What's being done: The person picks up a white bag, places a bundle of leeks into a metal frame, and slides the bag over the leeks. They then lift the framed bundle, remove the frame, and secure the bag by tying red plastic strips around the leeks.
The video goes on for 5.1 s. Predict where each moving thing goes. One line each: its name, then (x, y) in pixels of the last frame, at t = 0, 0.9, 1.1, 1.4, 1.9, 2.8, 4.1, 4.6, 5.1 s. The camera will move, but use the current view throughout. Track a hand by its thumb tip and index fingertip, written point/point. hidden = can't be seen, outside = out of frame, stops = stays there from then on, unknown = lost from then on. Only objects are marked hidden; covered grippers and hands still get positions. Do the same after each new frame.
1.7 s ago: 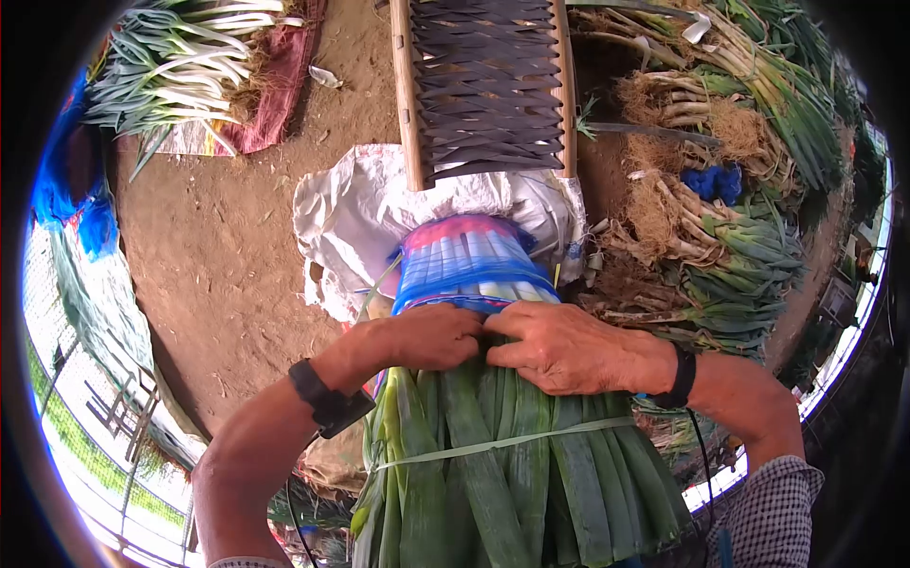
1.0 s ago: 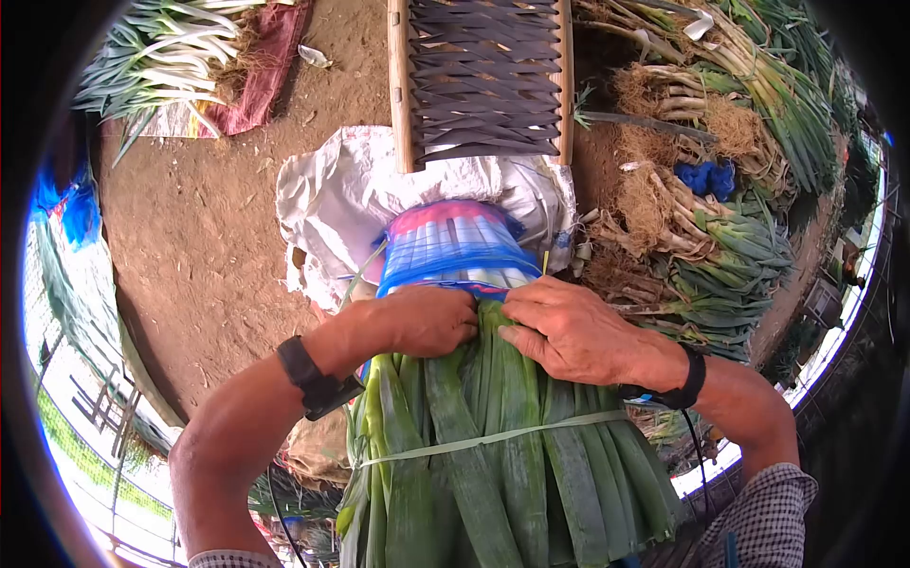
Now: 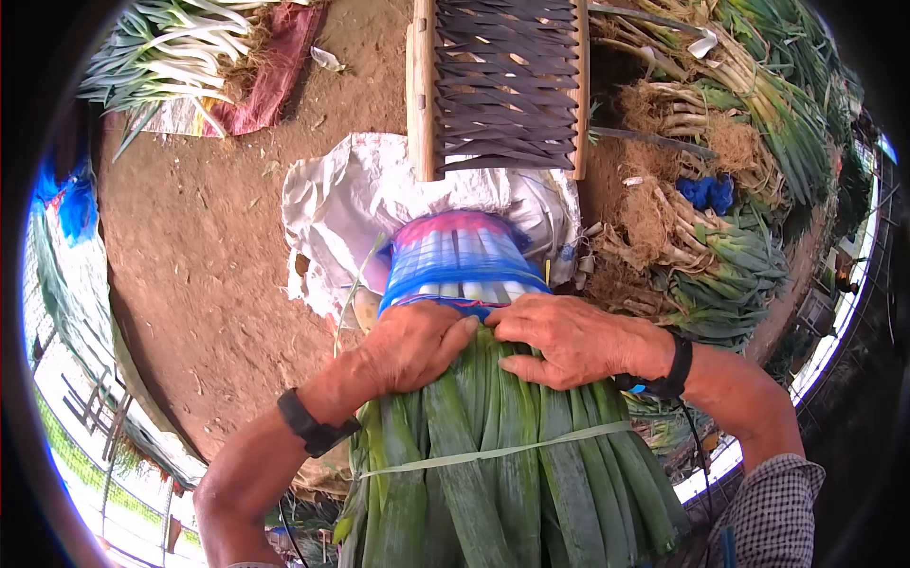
bundle of trimmed leeks: (483, 405) (503, 407) (521, 398) (521, 399) (507, 389) (480, 396) (516, 440) (496, 428) (504, 431)
blue mesh bag with red drawstring: (461, 267) (484, 265) (506, 270) (515, 279) (487, 277) (436, 287) (505, 350) (478, 339) (495, 353)
pale green tying strip: (495, 453) (495, 453) (495, 453) (495, 453) (495, 453) (495, 453) (496, 422) (491, 415) (488, 412)
left hand: (469, 334)/(458, 335) (469, 327)/(469, 321) (432, 324)/(438, 304) (470, 355)/(447, 308) (486, 369)/(461, 322) (473, 376)/(455, 326) (401, 445)/(411, 419) (357, 454)/(352, 445) (347, 500)/(337, 490)
right hand: (514, 365)/(512, 340) (514, 365)/(501, 345) (588, 328)/(567, 293) (566, 373)/(547, 337) (513, 274)/(503, 262) (431, 267)/(431, 259) (641, 425)/(640, 407) (646, 389)/(649, 379) (655, 440)/(656, 428)

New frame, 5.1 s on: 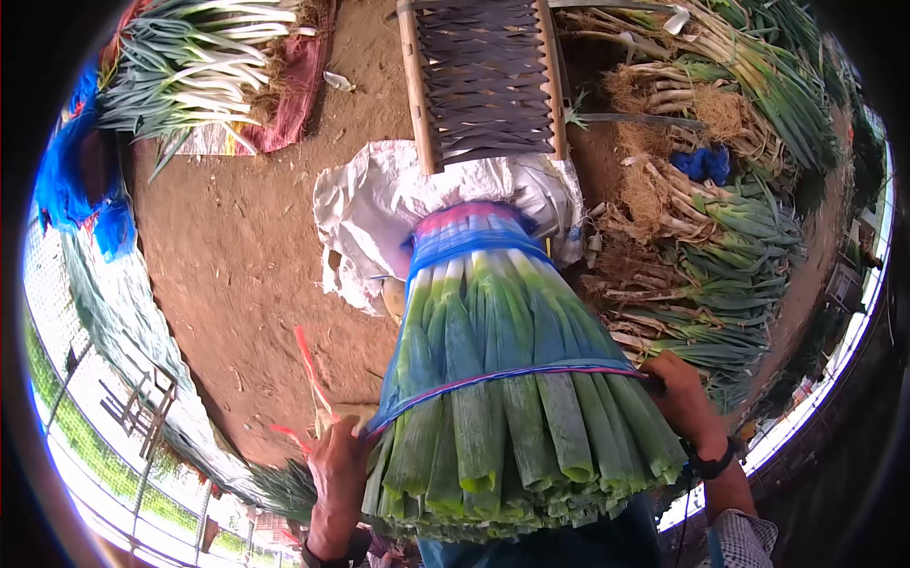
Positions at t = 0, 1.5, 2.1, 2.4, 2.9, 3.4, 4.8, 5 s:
bundle of trimmed leeks: (498, 369) (514, 406) (523, 431) (526, 457) (525, 426) (525, 407) (527, 408) (586, 324)
blue mesh bag with red drawstring: (486, 301) (541, 303) hidden hidden hidden (381, 376) (376, 340) (382, 320)
left hand: (365, 441)/(357, 429) (439, 475)/(435, 458) (402, 508)/(411, 484) (392, 510)/(393, 487) (389, 486)/(387, 474) (394, 469)/(374, 452) (337, 428)/(368, 439) (315, 409)/(344, 419)
right hand: (648, 385)/(646, 372) (626, 431)/(615, 428) (643, 413)/(629, 406) (667, 434)/(657, 423) (681, 422)/(676, 403) (700, 411)/(694, 392) (701, 407)/(693, 393) (708, 398)/(703, 386)

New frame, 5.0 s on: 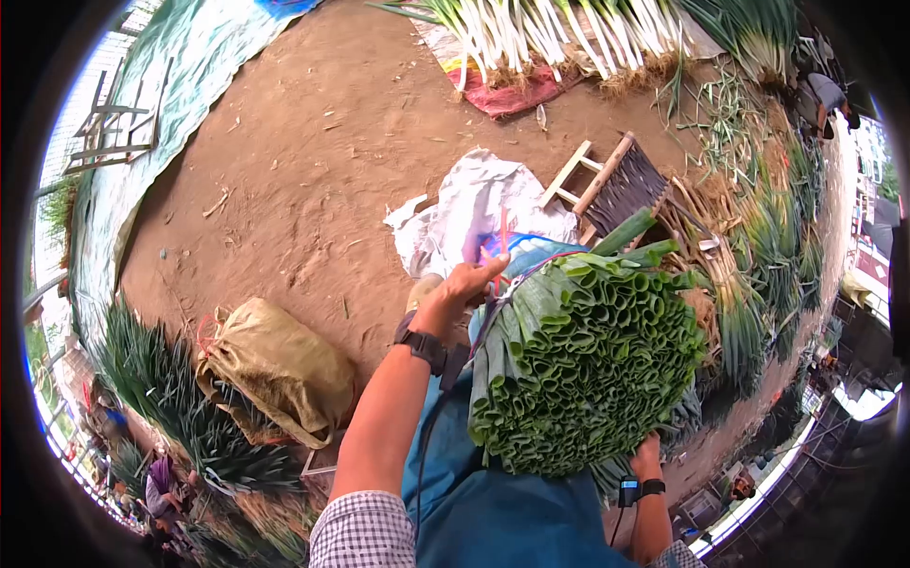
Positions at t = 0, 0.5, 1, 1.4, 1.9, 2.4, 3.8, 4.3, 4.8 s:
bundle of trimmed leeks: (583, 355) (588, 360) (602, 375) (621, 405) (601, 393) (625, 389) (630, 373) (642, 398) (653, 425)
blue mesh bag with red drawstring: (526, 258) (532, 261) (657, 413) (658, 413) (628, 379) (636, 385) (658, 353) (674, 360) (692, 369)
left hand: (506, 262)/(495, 286) (501, 253)/(516, 267) (538, 278)/(536, 300) (594, 325)/(581, 364) (689, 287)/(683, 327) (667, 308)/(650, 345) (643, 381)/(626, 405) unknown
right hand: (640, 429)/(636, 423) (638, 429)/(637, 420) (640, 420)/(632, 422) (635, 424)/(631, 420) (563, 423)/(563, 420) (613, 429)/(603, 428) (622, 377)/(623, 366) unknown

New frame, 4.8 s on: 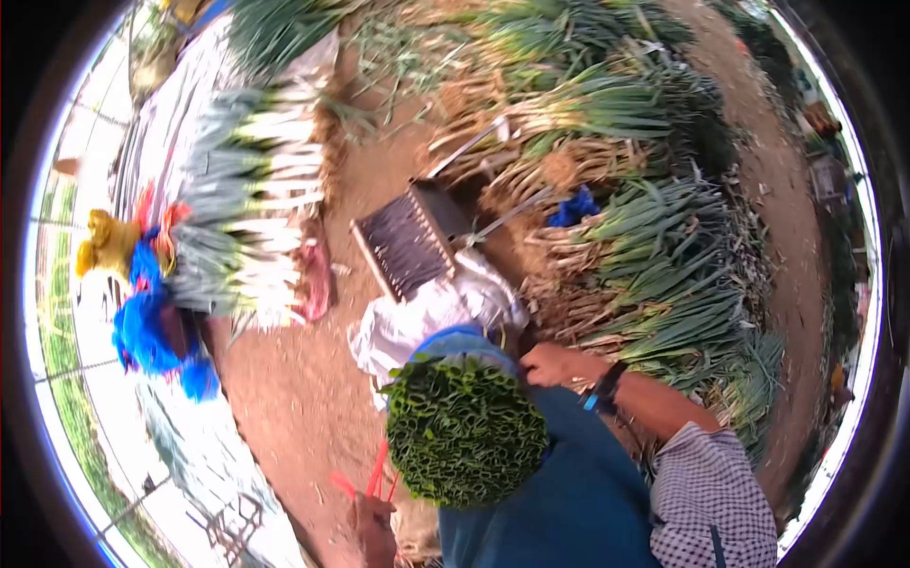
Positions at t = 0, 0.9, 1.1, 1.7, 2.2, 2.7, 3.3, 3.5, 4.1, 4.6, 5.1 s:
bundle of trimmed leeks: (462, 419) (417, 417) (407, 417) (397, 453) (346, 473) (363, 476) (360, 465) (372, 464) (404, 459) (396, 459) (430, 444)
blue mesh bag with red drawstring: (458, 345) (376, 377) (371, 381) (353, 413) (304, 445) (327, 448) (321, 440) (328, 430) (352, 449) (351, 452) (345, 436)
pale green tying strip: hidden (424, 392) (421, 394) (409, 386) (403, 488) (428, 480) (437, 468) (429, 476) outside (374, 473) (513, 490)
left hand: (352, 497)/(372, 512) (388, 512)/(407, 511) (385, 513)/(406, 510) (355, 516)/(380, 529) (334, 517)/(346, 523) (322, 470)/(328, 460) (387, 526)/(386, 527) (373, 556)/(371, 551) outside (418, 508)/(420, 503) (469, 547)/(464, 548)
right hand: (530, 371)/(526, 367) (430, 372)/(432, 367) (431, 371)/(426, 368) (432, 396)/(430, 390) (308, 463)/(314, 471) (354, 465)/(361, 473) (339, 472)/(339, 470) (332, 461)/(333, 460) (332, 421)/(337, 426) (331, 418)/(337, 426) (348, 445)/(352, 441)

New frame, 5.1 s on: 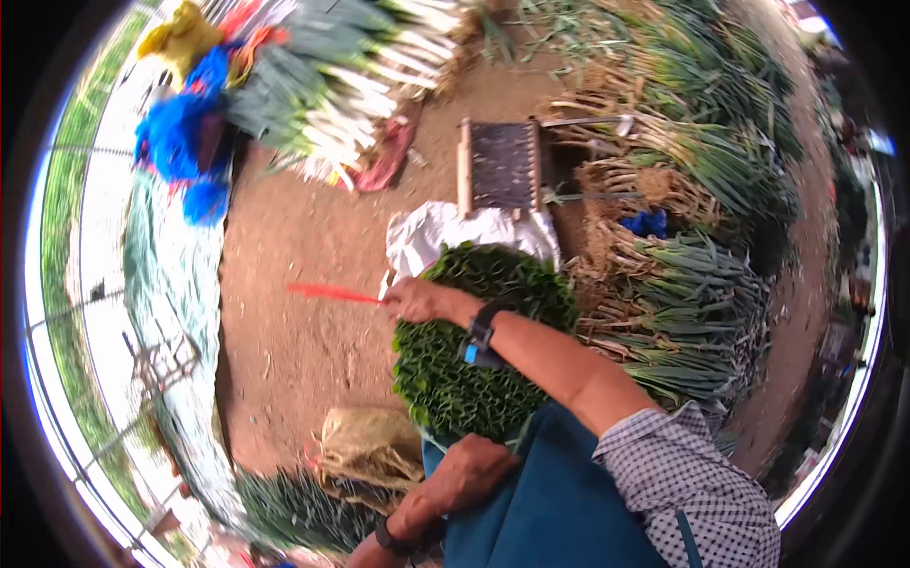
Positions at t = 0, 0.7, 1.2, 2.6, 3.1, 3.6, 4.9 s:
bundle of trimmed leeks: (476, 348) (478, 348) (459, 357) (457, 333) (449, 331) (486, 326) (432, 345)
blue mesh bag with red drawstring: (387, 301) (391, 290) (394, 287) (396, 281) (389, 282) (412, 278) (386, 324)
pale green tying strip: (520, 433) (294, 345) (421, 306) (330, 223) stops
left hand: (510, 467)/(497, 469) (206, 483)/(194, 478) (403, 324)/(385, 305) (385, 302)/(397, 304) (381, 340)/(388, 337) (382, 345)/(380, 332) (431, 387)/(430, 386)
right hand: (387, 312)/(389, 311) (393, 304)/(395, 308) (391, 294)/(395, 300) (393, 264)/(392, 278) (369, 336)/(373, 334) (353, 336)/(363, 347) (378, 321)/(379, 336)

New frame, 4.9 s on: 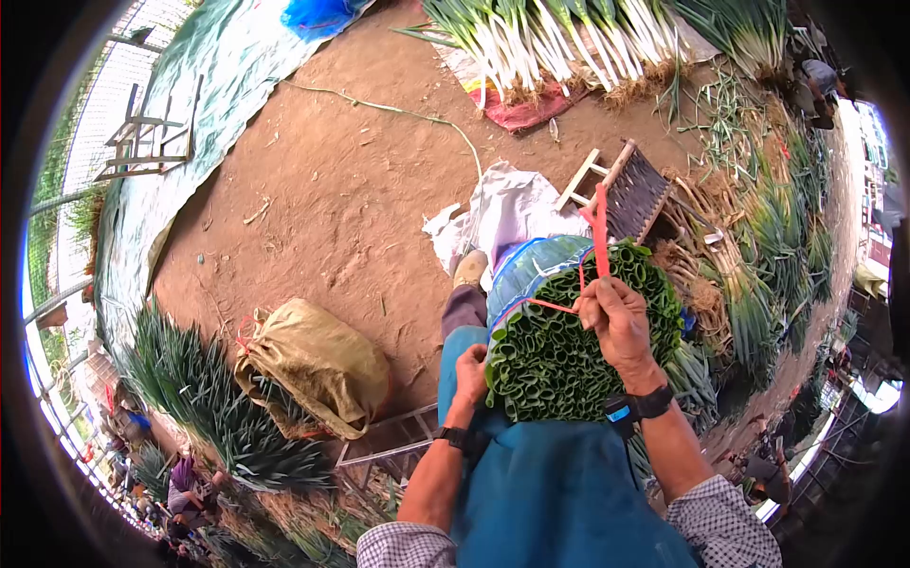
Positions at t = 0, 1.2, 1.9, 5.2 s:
bundle of trimmed leeks: (576, 327) (697, 371) (639, 354) hidden
blue mesh bag with red drawstring: (533, 273) (697, 303) (656, 334) hidden
left hand: (497, 356)/(493, 354) (642, 346)/(640, 342) (639, 308)/(630, 324) unknown
right hand: (605, 281)/(588, 296) (723, 335)/(707, 342) (638, 379)/(636, 374) unknown

